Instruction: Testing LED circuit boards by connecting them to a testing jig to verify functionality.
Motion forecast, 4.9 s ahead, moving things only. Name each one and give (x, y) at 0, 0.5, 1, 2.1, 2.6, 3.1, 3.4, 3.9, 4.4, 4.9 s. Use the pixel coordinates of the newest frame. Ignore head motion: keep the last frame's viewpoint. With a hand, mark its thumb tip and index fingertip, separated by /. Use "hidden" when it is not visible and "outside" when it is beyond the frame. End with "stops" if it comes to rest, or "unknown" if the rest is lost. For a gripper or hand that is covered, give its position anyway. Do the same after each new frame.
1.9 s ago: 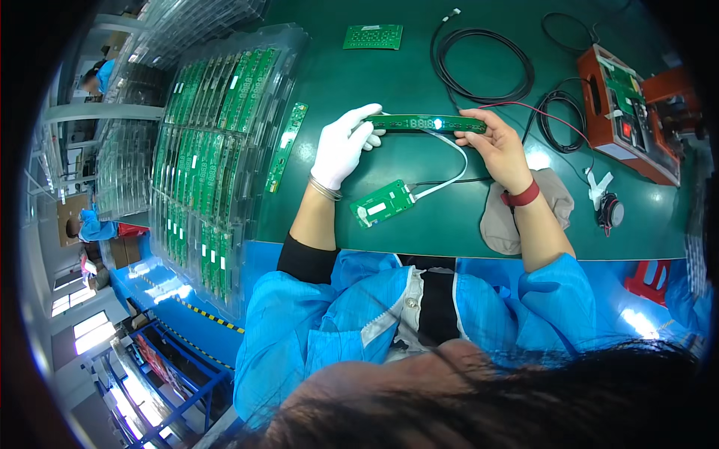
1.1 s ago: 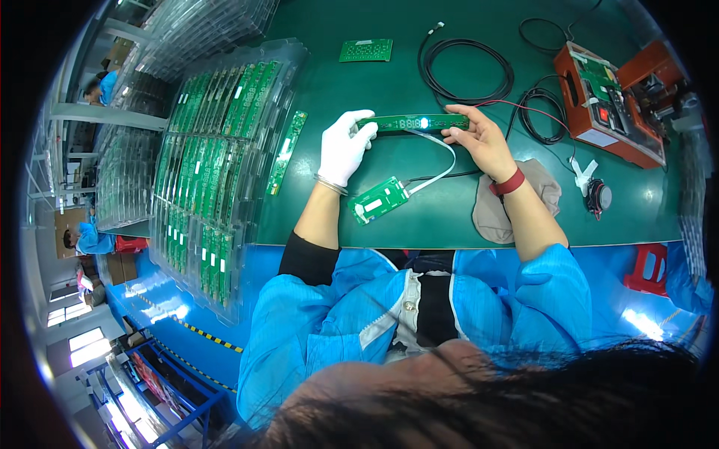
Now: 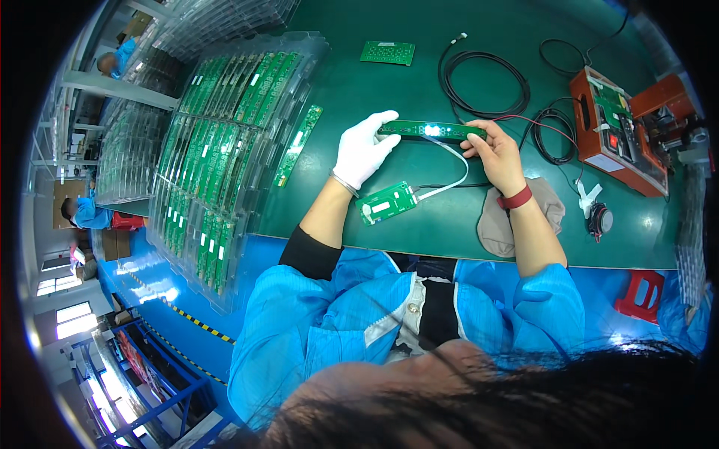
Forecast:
right hand: (472, 138)/(467, 125) (472, 137)/(467, 124) (472, 137)/(467, 123) (481, 135)/(467, 120) (478, 135)/(466, 119) (469, 137)/(470, 122) (469, 135)/(470, 122) (471, 133)/(470, 119) (471, 135)/(469, 115) (590, 175)/(610, 157)

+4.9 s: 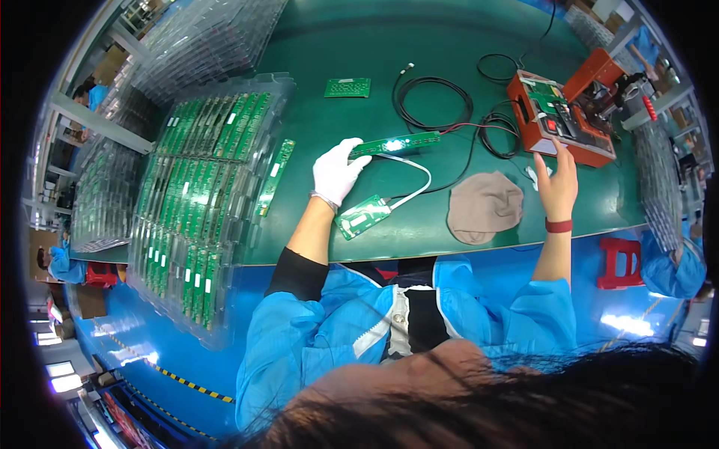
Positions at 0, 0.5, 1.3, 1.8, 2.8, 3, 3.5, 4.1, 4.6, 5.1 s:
long green LED circuit board: (395, 144) (394, 144) (395, 145) (398, 146) (385, 154) (352, 125) (399, 119) (427, 146) (324, 143) (175, 257)
white ribbon cable: (429, 175) (429, 175) (429, 175) (429, 175) (429, 175) (429, 175) (424, 214) (432, 211) (422, 210) (431, 206)
red and black test wire: (483, 125) (483, 125) (483, 125) (483, 125) (473, 146) (474, 137) (480, 161) stops
left hand: (366, 161)/(358, 143) (363, 161)/(356, 143) (362, 162)/(355, 144) (367, 161)/(360, 144) (369, 175)/(375, 148) (357, 160)/(354, 135) (394, 158)/(388, 124) (401, 169)/(408, 139) (303, 186)/(311, 162) (169, 283)/(167, 274)
right hand: (536, 160)/(551, 140) (552, 197)/(561, 182) (548, 181)/(560, 165) (537, 140)/(539, 125) (417, 150)/(408, 149) (416, 149)/(410, 149) (400, 174)/(399, 172) (407, 179)/(406, 177) (407, 163)/(400, 159) (406, 160)/(398, 156)

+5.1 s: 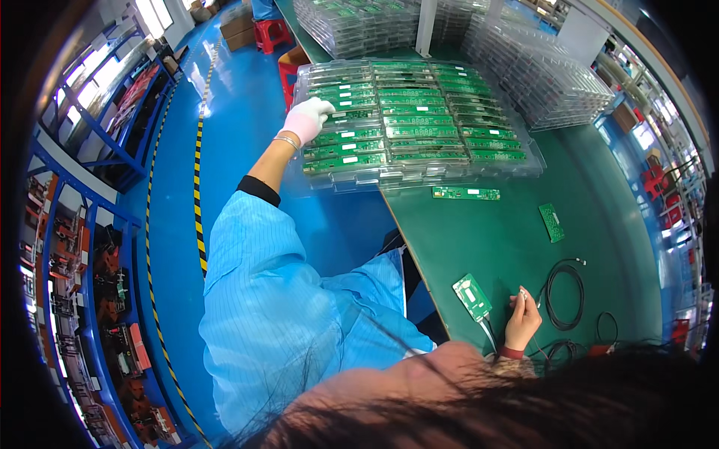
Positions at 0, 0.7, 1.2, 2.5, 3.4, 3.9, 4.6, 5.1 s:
long green LED circuit board: hidden (355, 104) (412, 108) (518, 223) (546, 271) (548, 275) (543, 284) (534, 293)
white ribbon cable: (490, 335) (490, 334) (491, 337) (502, 339) (507, 336) (510, 335) (539, 335) (539, 335)
red and black test wire: (540, 354) (540, 354) (540, 354) (540, 354) (540, 354) (540, 354) (558, 344) (576, 339)
left hand: (323, 115)/(331, 111) (333, 109)/(340, 106) (398, 111)/(402, 106) (497, 232)/(496, 228) (533, 274)/(544, 271) (530, 281)/(543, 270) (523, 278)/(534, 277) (516, 285)/(526, 286)
right hand: (520, 297)/(520, 290) (525, 295)/(523, 288) (520, 294)/(520, 290) (515, 294)/(513, 292) (505, 294)/(502, 298) (504, 294)/(502, 298) (544, 306)/(542, 299) (549, 310)/(547, 300)

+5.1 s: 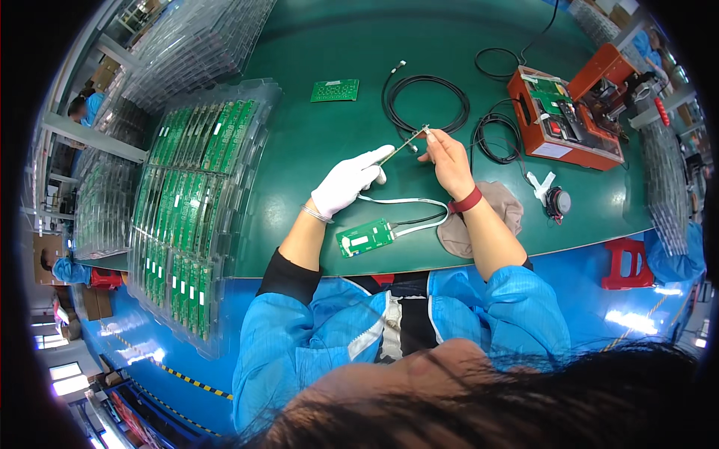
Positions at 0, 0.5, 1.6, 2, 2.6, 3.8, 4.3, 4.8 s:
long green LED circuit board: (399, 149) (400, 157) (391, 149) (392, 151) (394, 149) (386, 145) (386, 137) (387, 143)
red and black test wire: (485, 114) (480, 135) (483, 126) (488, 128) (489, 127) (475, 123) stops
left hand: (377, 170)/(389, 153) (374, 179)/(387, 158) (367, 166)/(365, 146) (366, 168)/(362, 149) (365, 169)/(362, 147) (355, 163)/(351, 142) (354, 158)/(348, 138) (347, 149)/(343, 133)
right hand: (430, 137)/(417, 133) (428, 143)/(420, 151) (432, 135)/(426, 136) (434, 135)/(431, 136) (433, 134)/(432, 136) (540, 135)/(557, 122) (480, 131)/(487, 113) (437, 134)/(425, 131)

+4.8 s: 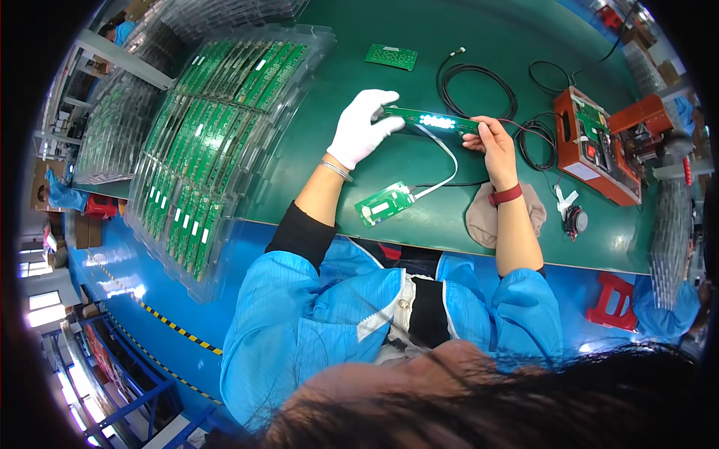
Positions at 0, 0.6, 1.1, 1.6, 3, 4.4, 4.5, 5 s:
left hand: (394, 115)/(393, 99) (379, 105)/(384, 108) (387, 115)/(391, 102) (387, 117)/(392, 103) (388, 114)/(392, 104) (396, 122)/(397, 110) (396, 122)/(396, 111) (399, 124)/(391, 116)
right hand: (482, 125)/(470, 119) (480, 126)/(468, 120) (475, 134)/(465, 122) (474, 134)/(464, 122) (474, 134)/(465, 122) (466, 140)/(467, 121) stops

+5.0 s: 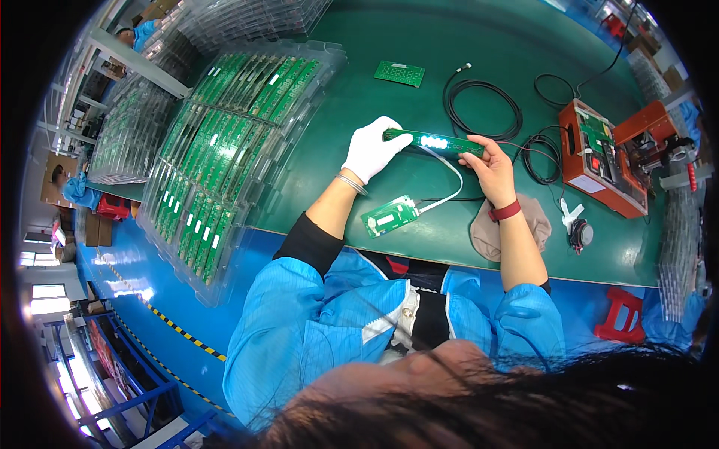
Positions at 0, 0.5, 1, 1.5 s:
left hand: (405, 139)/(398, 132) (404, 141)/(398, 133) (390, 131)/(403, 123) (391, 133)/(404, 124)
right hand: (467, 156)/(469, 137) (468, 156)/(469, 137) (471, 154)/(473, 134) (480, 148)/(477, 130)

